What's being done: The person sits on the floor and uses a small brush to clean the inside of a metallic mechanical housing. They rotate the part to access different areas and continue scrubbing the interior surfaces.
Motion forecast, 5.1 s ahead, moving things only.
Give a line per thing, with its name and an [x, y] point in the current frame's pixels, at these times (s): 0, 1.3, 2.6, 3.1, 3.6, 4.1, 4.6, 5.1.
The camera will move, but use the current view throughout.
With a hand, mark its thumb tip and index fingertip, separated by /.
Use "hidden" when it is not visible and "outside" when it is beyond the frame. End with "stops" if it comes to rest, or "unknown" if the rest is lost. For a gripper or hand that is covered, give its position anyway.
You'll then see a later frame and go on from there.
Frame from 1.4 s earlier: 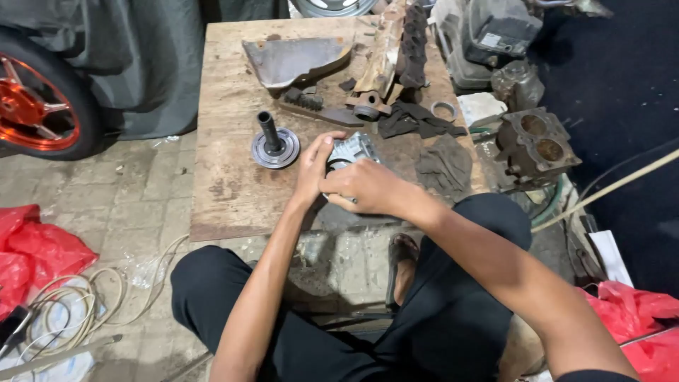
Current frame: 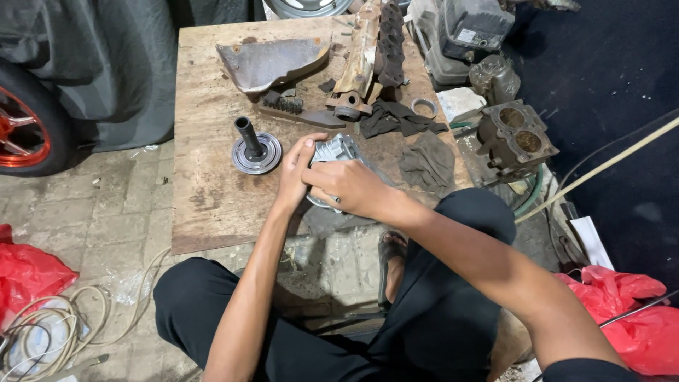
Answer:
small thin gray brush tool: [332, 196] [344, 181] [363, 163] [341, 189] [333, 182] [330, 178] [331, 177] [348, 165]
left hand: [311, 142]/[326, 135] [284, 142]/[316, 127] [307, 150]/[311, 130] [297, 148]/[306, 131] [291, 143]/[303, 130] [292, 142]/[304, 128] [292, 141]/[305, 128] [302, 144]/[313, 131]
right hand: [313, 181]/[308, 181] [329, 168]/[327, 180] [343, 148]/[323, 152] [333, 189]/[332, 180] [320, 180]/[330, 179] [317, 175]/[325, 174] [317, 175]/[325, 171] [330, 159]/[311, 154]

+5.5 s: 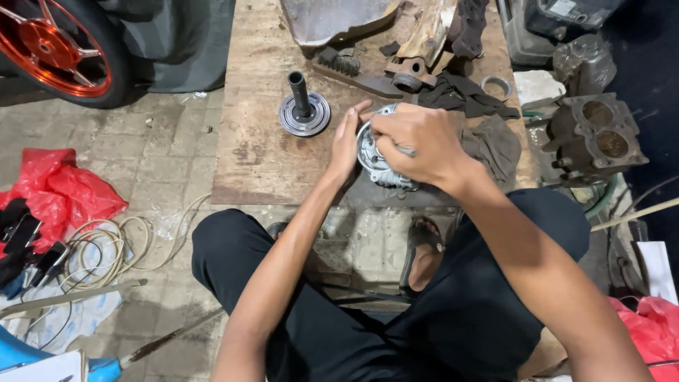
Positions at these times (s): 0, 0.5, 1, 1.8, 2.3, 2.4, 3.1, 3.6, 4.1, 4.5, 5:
small thin gray brush tool: [401, 149] [384, 139] [381, 153] [385, 150] [398, 142] [412, 131] [408, 161] [386, 165] [387, 165] [387, 166] [386, 146]
left hand: [349, 110]/[368, 99] [345, 112]/[371, 104] [348, 113]/[372, 106] [353, 111]/[375, 104] [352, 114]/[373, 112] [355, 117]/[373, 114] [334, 123]/[365, 116] [332, 124]/[364, 117] [333, 124]/[365, 117] [333, 122]/[368, 117] [336, 118]/[372, 114]
right hand: [387, 136]/[386, 142] [366, 129]/[372, 132] [362, 144]/[365, 147] [364, 148]/[373, 148] [383, 129]/[364, 134] [389, 121]/[378, 124] [386, 158]/[397, 159] [368, 158]/[381, 157] [368, 159]/[379, 160] [374, 165]/[386, 167] [367, 143]/[380, 151]

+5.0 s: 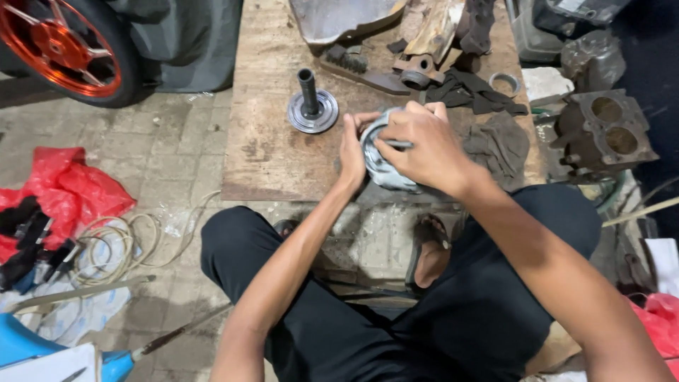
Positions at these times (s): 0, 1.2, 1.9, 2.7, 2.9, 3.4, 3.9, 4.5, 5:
silver metal housing: [390, 151] [392, 158] [394, 159] [392, 161] [391, 157] [389, 163] [389, 165] [385, 161] [388, 166]
small thin gray brush tool: [396, 143] [395, 146] [404, 133] [405, 138] [404, 120] [377, 129] [378, 129] [377, 136] [375, 144]
left hand: [346, 116]/[381, 112] [346, 112]/[384, 113] [350, 110]/[388, 112] [339, 120]/[375, 115] [336, 120]/[375, 113] [340, 124]/[364, 119] [340, 127]/[363, 121] [342, 115]/[350, 112] [339, 128]/[361, 123]
right hand: [377, 140]/[390, 148] [385, 153]/[386, 155] [382, 127]/[399, 143] [385, 141]/[388, 139] [386, 116]/[400, 134] [367, 129]/[375, 141] [370, 126]/[371, 143] [365, 137]/[363, 139] [362, 150]/[365, 156]

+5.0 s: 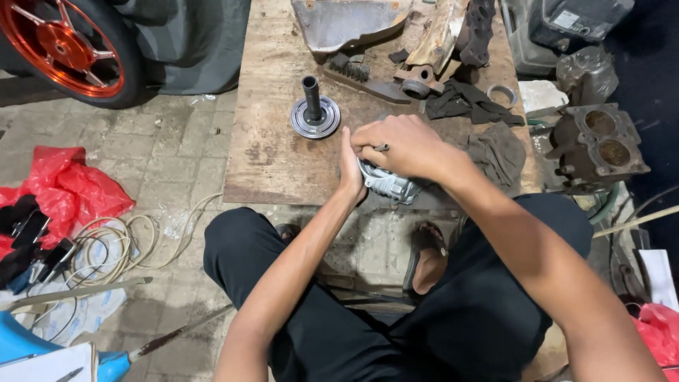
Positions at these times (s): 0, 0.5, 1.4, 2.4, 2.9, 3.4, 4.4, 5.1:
silver metal housing: [388, 170] [391, 170] [395, 168] [395, 165] [393, 163] [395, 167] [400, 155] [393, 165]
small thin gray brush tool: [378, 147] [385, 144] [390, 138] [404, 149] [405, 147] [400, 143] [374, 166] [381, 150]
left hand: [341, 131]/[363, 126] [349, 127]/[367, 126] [350, 131]/[364, 131] [350, 127]/[383, 120] [349, 128]/[379, 123] [352, 132]/[378, 124] [355, 130]/[365, 119] [350, 119]/[360, 115]
right hand: [365, 152]/[368, 158] [373, 151]/[369, 153] [373, 144]/[371, 148] [386, 146]/[400, 139] [383, 152]/[393, 157] [380, 145]/[388, 152] [367, 155]/[376, 157] [367, 147]/[382, 149]

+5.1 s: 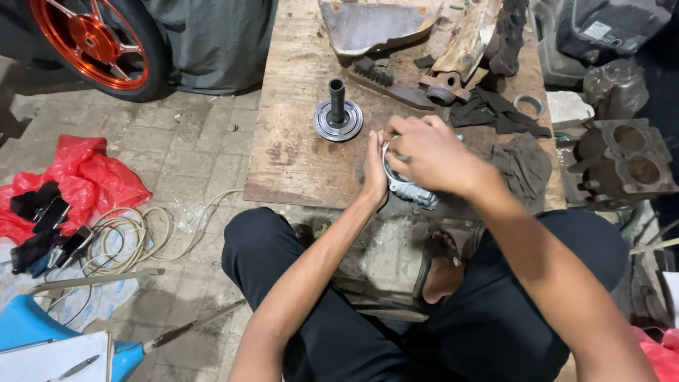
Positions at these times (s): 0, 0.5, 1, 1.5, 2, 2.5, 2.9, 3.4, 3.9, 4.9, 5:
small thin gray brush tool: [402, 158] [469, 131] [432, 160] [429, 140] [403, 136] [407, 132] [406, 129] [401, 133] [405, 148] [431, 156] [433, 156]
left hand: [371, 126]/[381, 121] [370, 136]/[399, 131] [380, 149]/[401, 146] [432, 206]/[402, 143] [430, 204]/[396, 146] [432, 202]/[397, 143] [431, 202]/[396, 144] [427, 201]/[392, 143] [424, 203]/[392, 146] [434, 192]/[394, 141] [435, 191]/[395, 141]
right hand: [389, 155]/[403, 157] [437, 131]/[434, 126] [414, 167]/[410, 155] [419, 128]/[408, 137] [396, 137]/[410, 150] [399, 136]/[398, 144] [396, 128]/[401, 140] [392, 129]/[401, 144] [398, 149]/[385, 150] [425, 157]/[422, 153] [421, 156]/[420, 152]

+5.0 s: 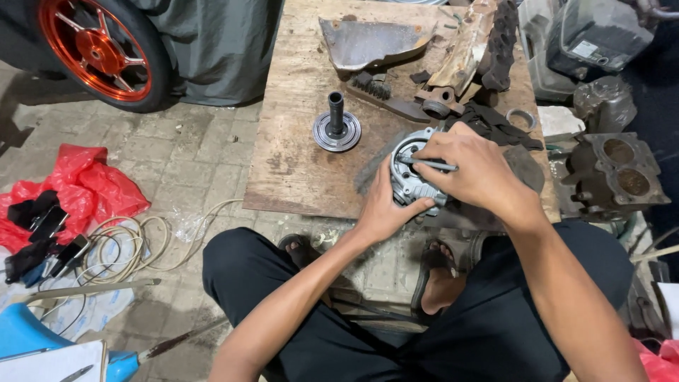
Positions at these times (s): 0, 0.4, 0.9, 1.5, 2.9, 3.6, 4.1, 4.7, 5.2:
small thin gray brush tool: [433, 164] [454, 159] [451, 159] [438, 145] [425, 157] [423, 155] [409, 156] [421, 160] [435, 159]
left hand: [435, 198]/[396, 149] [438, 198]/[405, 146] [436, 196]/[404, 145] [426, 205]/[398, 149] [418, 207]/[393, 149] [421, 210]/[394, 149] [422, 204]/[390, 148] stops
right hand: [421, 164]/[421, 161] [435, 148]/[439, 155] [433, 147]/[436, 150] [420, 145]/[419, 148] [405, 150]/[409, 156] [405, 155]/[408, 160] [395, 155]/[403, 165] [401, 157]/[408, 170] [414, 157]/[408, 144]

